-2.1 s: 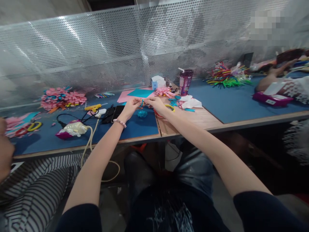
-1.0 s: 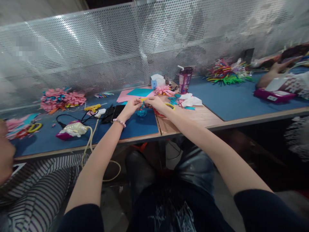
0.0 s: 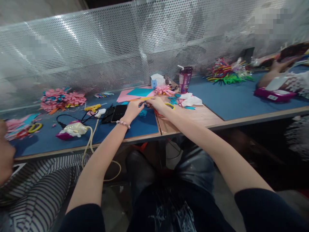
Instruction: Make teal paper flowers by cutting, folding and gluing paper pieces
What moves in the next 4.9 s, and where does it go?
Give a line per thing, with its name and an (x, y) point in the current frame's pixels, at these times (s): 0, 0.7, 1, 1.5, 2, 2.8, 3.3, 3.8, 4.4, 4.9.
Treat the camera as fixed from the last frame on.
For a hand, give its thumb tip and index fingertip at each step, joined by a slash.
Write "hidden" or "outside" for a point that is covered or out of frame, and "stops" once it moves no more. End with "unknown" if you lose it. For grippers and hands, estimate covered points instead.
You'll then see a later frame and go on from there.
left hand: (145, 105)/(147, 101) (144, 101)/(145, 96) (143, 101)/(143, 95) (143, 100)/(143, 101) (142, 99)/(144, 103) (144, 100)/(144, 100) (144, 100)/(145, 101) (143, 100)/(144, 102) (144, 102)/(145, 104) (144, 99)/(146, 102)

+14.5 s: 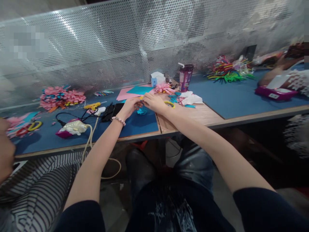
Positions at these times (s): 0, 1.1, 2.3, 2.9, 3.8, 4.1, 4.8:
right hand: (144, 102)/(143, 101) (144, 103)/(143, 103) (145, 101)/(145, 104) (144, 103)/(146, 105) (144, 105)/(147, 107) (144, 104)/(146, 106) (143, 104)/(145, 105)

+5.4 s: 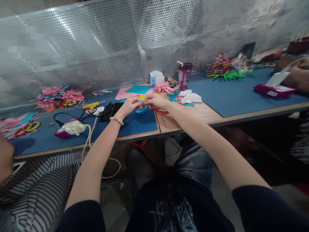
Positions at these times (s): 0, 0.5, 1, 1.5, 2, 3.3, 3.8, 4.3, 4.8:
right hand: (144, 104)/(146, 104) (144, 100)/(145, 103) (144, 99)/(144, 100) (143, 99)/(143, 100) (143, 98)/(142, 98) (144, 96)/(145, 98) (144, 95)/(145, 97) (143, 96)/(144, 98) (143, 100)/(141, 97)

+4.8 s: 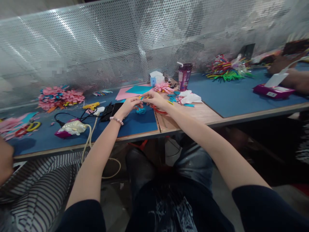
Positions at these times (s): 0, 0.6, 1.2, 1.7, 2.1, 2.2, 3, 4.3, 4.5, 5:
left hand: (141, 101)/(142, 104) (140, 101)/(143, 104) (143, 101)/(144, 97) (144, 102)/(145, 97) (145, 103)/(146, 98) (145, 103)/(147, 98) (144, 102)/(145, 105) (143, 103)/(142, 105) stops
right hand: (143, 100)/(141, 97) (143, 101)/(142, 99) (145, 99)/(145, 102) (146, 98)/(145, 101) (146, 98)/(146, 102) (146, 98)/(147, 102) (146, 100)/(147, 104) stops

